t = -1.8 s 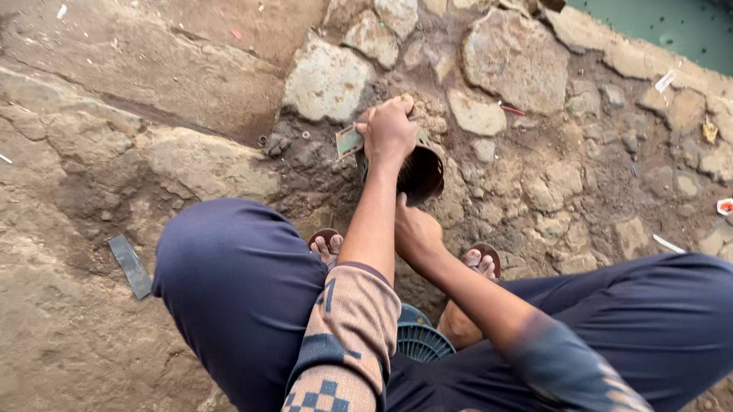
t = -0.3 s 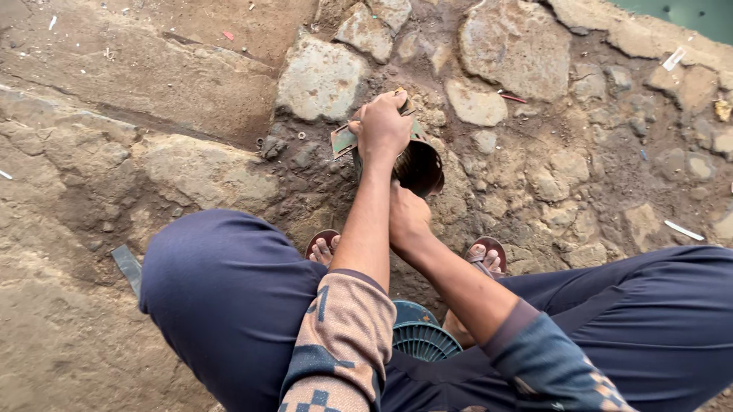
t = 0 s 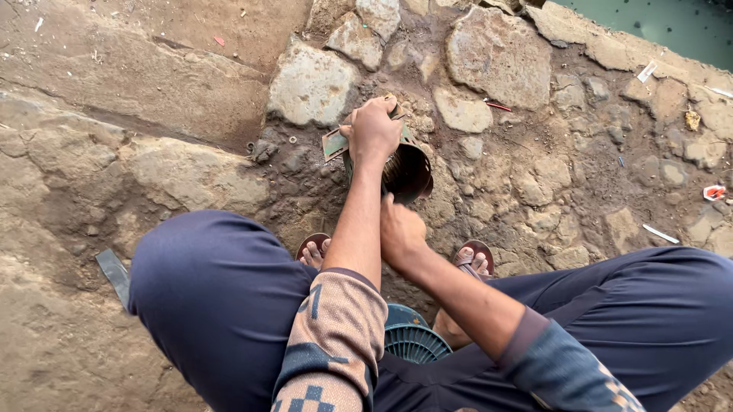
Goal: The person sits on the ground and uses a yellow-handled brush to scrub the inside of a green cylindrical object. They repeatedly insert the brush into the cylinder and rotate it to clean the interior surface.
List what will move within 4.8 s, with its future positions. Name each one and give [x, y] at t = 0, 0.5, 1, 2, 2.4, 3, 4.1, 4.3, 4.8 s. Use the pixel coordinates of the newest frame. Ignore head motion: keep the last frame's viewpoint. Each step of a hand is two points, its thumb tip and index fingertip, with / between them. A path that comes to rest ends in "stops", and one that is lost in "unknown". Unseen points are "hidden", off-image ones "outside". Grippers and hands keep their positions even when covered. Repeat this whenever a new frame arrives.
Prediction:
green perforated metal cylinder: [400, 159] [407, 160] [405, 161] [374, 151] [368, 150] [376, 155] [384, 148] stops
yellow-handled blade-like brush: hidden [407, 225] [430, 228] [434, 250] [423, 262] [446, 224] [414, 225] [411, 217] [389, 201]
left hand: [395, 117]/[398, 118] [402, 121]/[406, 129] [395, 116]/[400, 107] [341, 118]/[344, 80] [328, 120]/[329, 95] [335, 128]/[336, 106] [345, 121]/[345, 100] [346, 119]/[350, 103] [352, 116]/[355, 100]
right hand: [380, 217]/[392, 199] [401, 206]/[401, 203] [417, 213]/[415, 203] [435, 250]/[431, 236] [439, 267]/[427, 261] [446, 221]/[451, 222] [414, 221]/[401, 210] [411, 217]/[403, 205] [389, 197]/[393, 201]

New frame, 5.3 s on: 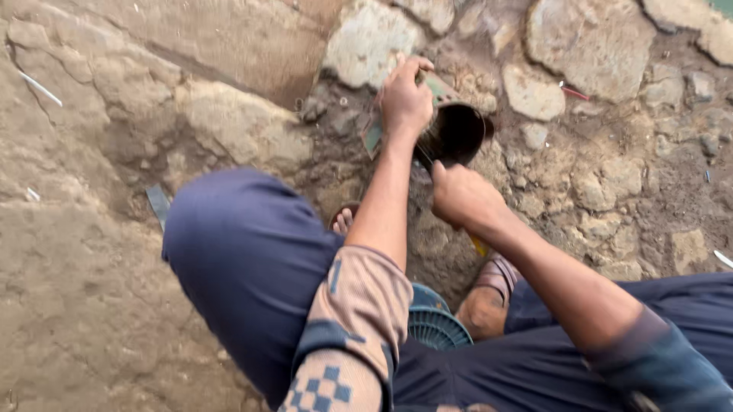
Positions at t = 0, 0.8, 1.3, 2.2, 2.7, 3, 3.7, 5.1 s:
green perforated metal cylinder: [447, 121] [439, 132] [441, 133] [429, 138] [436, 136] stops
yellow-handled blade-like brush: [444, 189] [429, 191] [447, 202] [510, 256] [485, 230] [469, 220] [454, 218] [430, 210]
left hand: [417, 95]/[426, 75] [412, 100]/[423, 85] [414, 96]/[423, 78] [404, 94]/[422, 75] [410, 86]/[429, 70] [414, 88]/[434, 71] [422, 87]/[438, 71] [429, 92]/[445, 77]
right hand: [441, 193]/[442, 186] [428, 186]/[427, 183] [444, 197]/[448, 193] [492, 252]/[494, 225] [482, 221]/[486, 217] [467, 204]/[465, 208] [447, 200]/[449, 210] [418, 186]/[424, 204]

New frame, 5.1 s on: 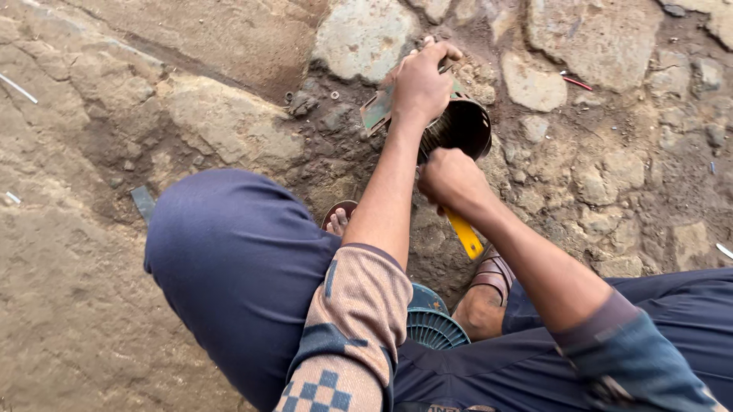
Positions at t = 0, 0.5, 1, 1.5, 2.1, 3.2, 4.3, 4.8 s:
green perforated metal cylinder: [450, 120] [456, 112] [448, 116] [446, 119] [446, 119] [409, 111] [431, 120] [432, 123]
yellow-handled blade-like brush: [442, 199] [455, 195] [439, 193] [484, 224] [457, 198] [463, 142] [465, 168] [460, 170]
left hand: [441, 72]/[459, 56] [431, 69]/[445, 52] [427, 78]/[440, 54] [422, 77]/[441, 57] [422, 74]/[439, 56] [348, 73]/[356, 46] [413, 35]/[409, 36] [411, 55]/[410, 55]
right hand: [429, 174]/[435, 193] [441, 181]/[445, 194] [433, 177]/[439, 180] [463, 199]/[477, 223] [449, 186]/[451, 194] [443, 141]/[451, 148] [446, 159]/[452, 164] [443, 161]/[450, 172]

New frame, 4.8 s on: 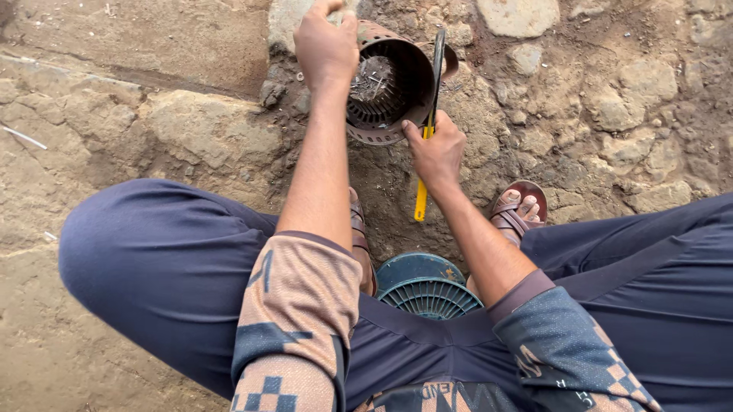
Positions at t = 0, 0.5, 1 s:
green perforated metal cylinder: [387, 82] [387, 83] [391, 67]
yellow-handled blade-like brush: [429, 124] [421, 107] [414, 77]
left hand: [346, 18]/[345, 18] [355, 26]/[361, 24] [350, 32]/[363, 30]
right hand: [409, 119]/[420, 128] [393, 103]/[402, 109] [380, 59]/[388, 73]

